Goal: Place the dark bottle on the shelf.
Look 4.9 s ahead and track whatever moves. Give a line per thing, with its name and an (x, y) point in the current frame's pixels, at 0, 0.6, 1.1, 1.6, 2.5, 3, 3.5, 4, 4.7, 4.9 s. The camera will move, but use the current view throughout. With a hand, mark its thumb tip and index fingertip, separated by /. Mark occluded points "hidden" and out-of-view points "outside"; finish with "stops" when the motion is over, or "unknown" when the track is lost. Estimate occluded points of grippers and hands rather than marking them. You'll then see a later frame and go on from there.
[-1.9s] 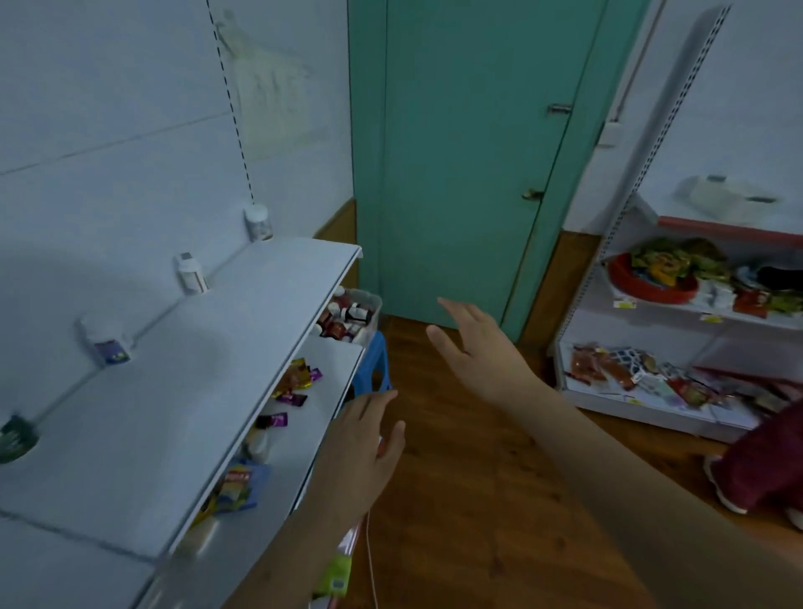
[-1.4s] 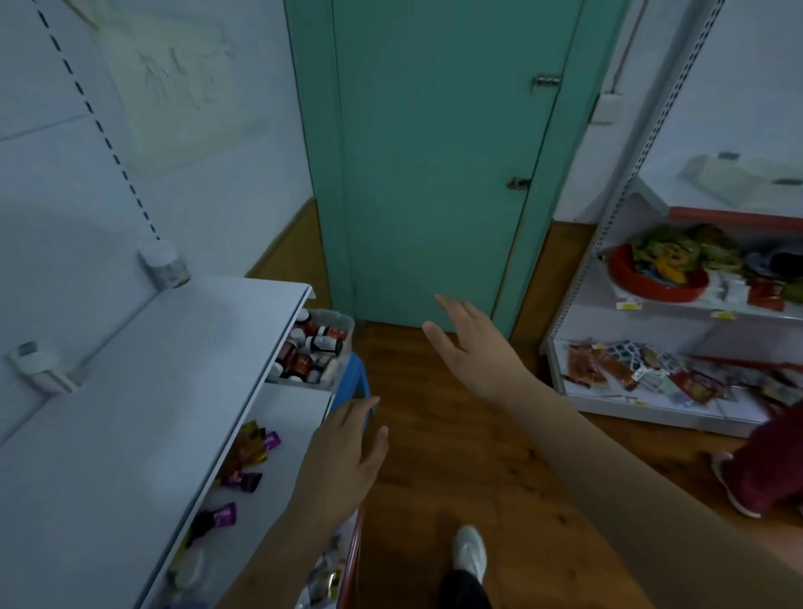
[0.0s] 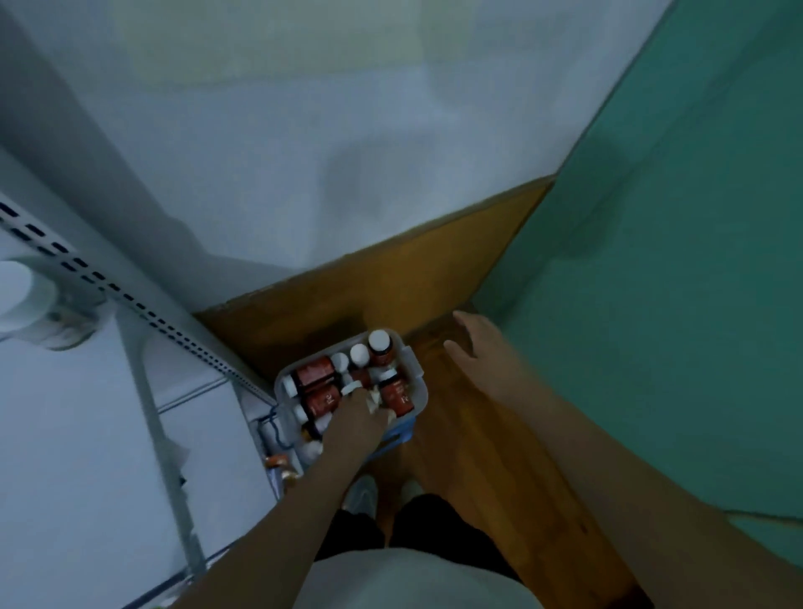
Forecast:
dark bottle with white and orange label: (356, 392) (356, 392) (353, 388) (338, 406) outside hidden hidden hidden hidden hidden
red Fe bottle with white cap: (395, 393) (395, 393) (394, 389) (395, 394) outside hidden hidden hidden hidden hidden
left hand: (381, 409)/(369, 396) (373, 403)/(352, 399) (373, 400)/(334, 393) (363, 409)/(334, 416) outside unknown
right hand: (447, 339)/(457, 311) (398, 365)/(394, 360) (386, 384)/(384, 376) (373, 399)/(380, 382) outside unknown

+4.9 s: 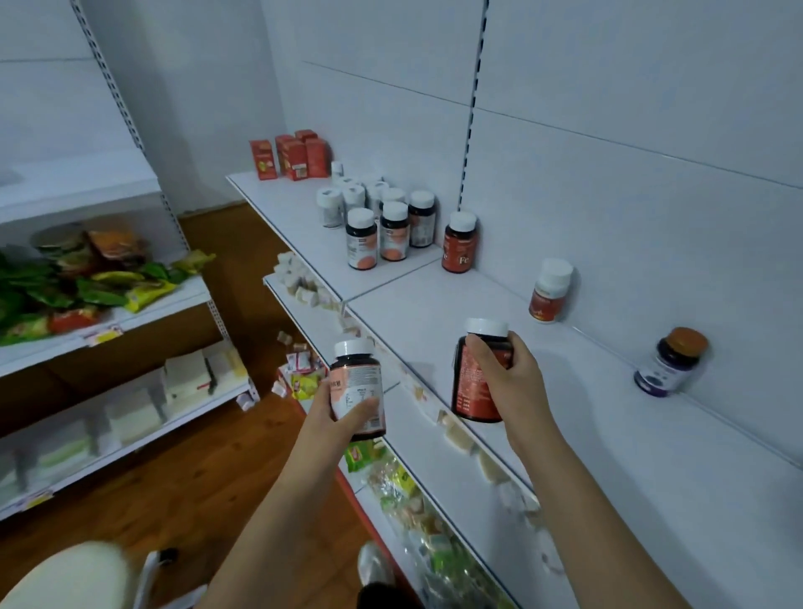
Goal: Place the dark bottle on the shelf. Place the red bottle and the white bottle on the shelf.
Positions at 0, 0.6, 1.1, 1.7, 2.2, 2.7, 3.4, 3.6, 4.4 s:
dark bottle with white and orange label: (358, 389) (318, 235) (326, 205) (354, 211) (335, 200) hidden hidden hidden hidden
red Fe bottle with white cap: (482, 370) (430, 249) stops
left hand: (375, 394)/(353, 373) (336, 255)/(310, 236) (342, 227)/(332, 204) (357, 247)/(361, 230) (347, 314)/(364, 298) outside unknown
right hand: (471, 336)/(480, 338) (412, 255)/(441, 236) (409, 273)/(446, 271) (396, 291)/(432, 301) (421, 298)/(457, 302) outside unknown

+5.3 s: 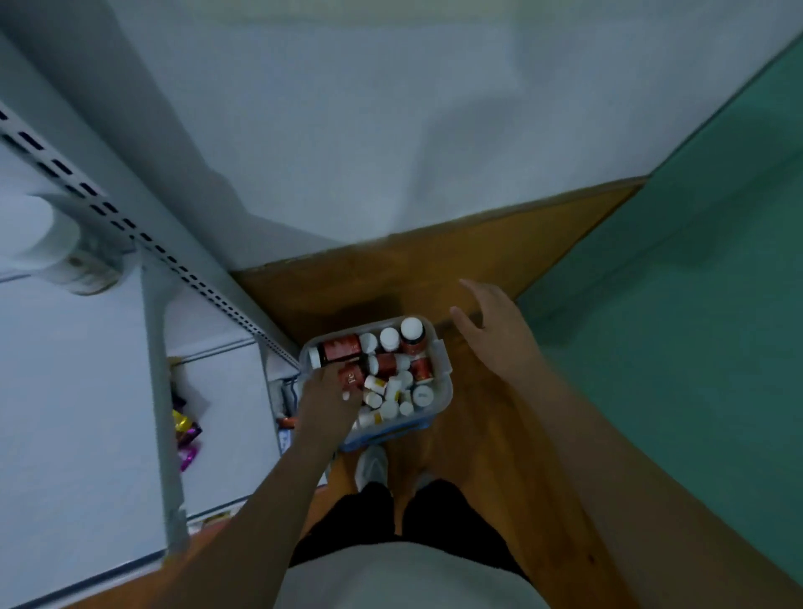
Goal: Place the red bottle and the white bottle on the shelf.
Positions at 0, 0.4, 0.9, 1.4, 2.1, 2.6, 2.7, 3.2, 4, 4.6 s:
red Fe bottle with white cap: (335, 350) (335, 350) (338, 352) (322, 378) outside outside outside hidden hidden hidden
red Fe bottle with white cap: (413, 335) (413, 335) (405, 349) (384, 346) outside outside hidden hidden hidden hidden
left hand: (360, 390)/(348, 376) (340, 372)/(330, 382) (325, 337)/(333, 351) (320, 366)/(314, 371) outside outside unknown
right hand: (452, 304)/(463, 277) (416, 321)/(421, 294) (402, 362)/(396, 331) (377, 353)/(384, 329) outside/(232, 572) unknown

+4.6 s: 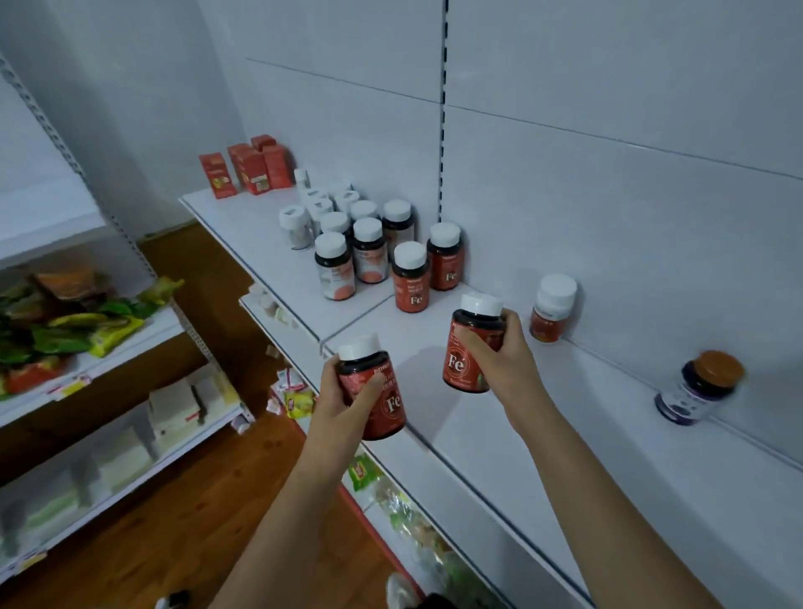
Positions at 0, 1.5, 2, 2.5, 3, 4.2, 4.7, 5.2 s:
red Fe bottle with white cap: (370, 388) (424, 296) stops
red Fe bottle with white cap: (474, 343) (467, 272) stops
left hand: (377, 372)/(358, 349) (399, 572)/(440, 558) outside unknown
right hand: (458, 327)/(480, 307) (479, 534)/(547, 529) unknown

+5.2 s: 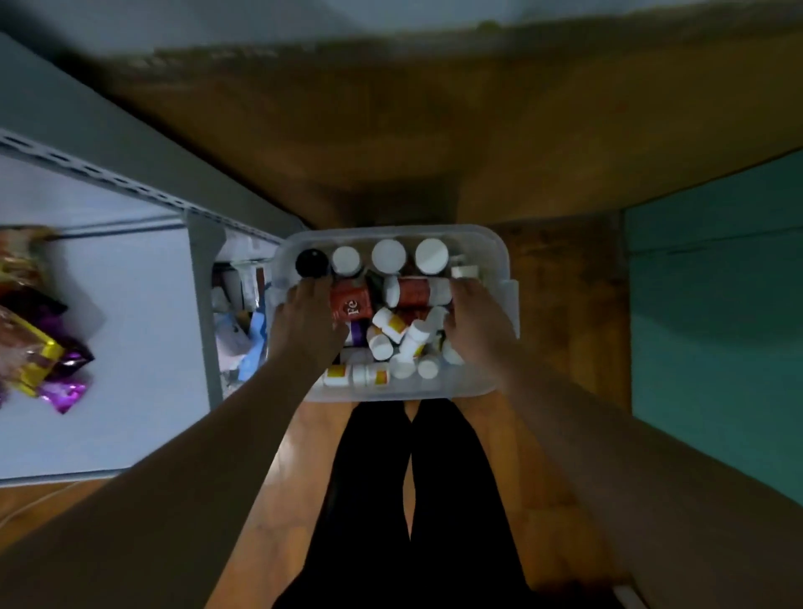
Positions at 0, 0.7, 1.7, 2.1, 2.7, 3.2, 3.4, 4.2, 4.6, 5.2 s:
white bottle with red label: (465, 289) (465, 308) hidden hidden hidden hidden hidden hidden hidden hidden
right hand: (443, 314)/(446, 283) (454, 277)/(453, 260) unknown

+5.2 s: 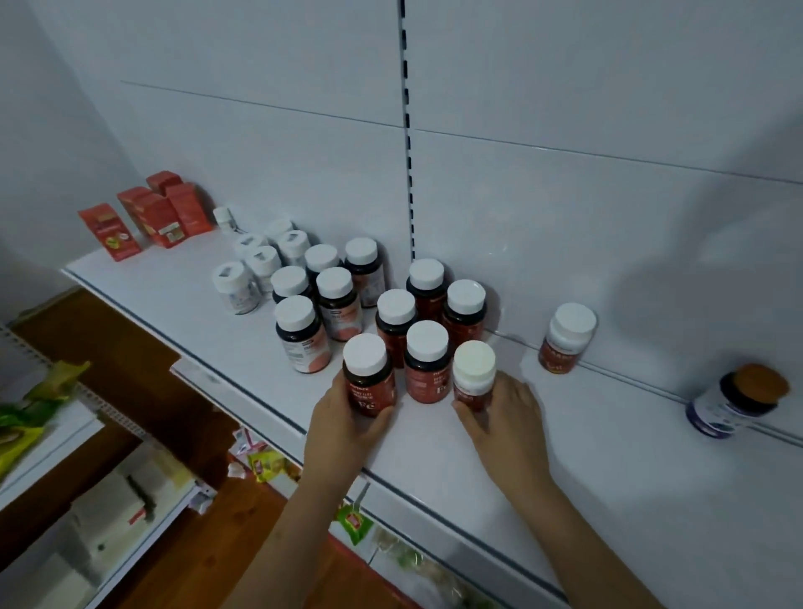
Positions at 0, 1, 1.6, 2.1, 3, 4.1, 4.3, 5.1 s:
red Fe bottle with white cap: (369, 375) (348, 387) hidden hidden hidden hidden hidden hidden
white bottle with red label: (474, 375) (512, 394) hidden hidden hidden hidden hidden hidden
left hand: (400, 407)/(361, 362) outside/(476, 607) unknown
right hand: (455, 404)/(481, 388) outside unknown

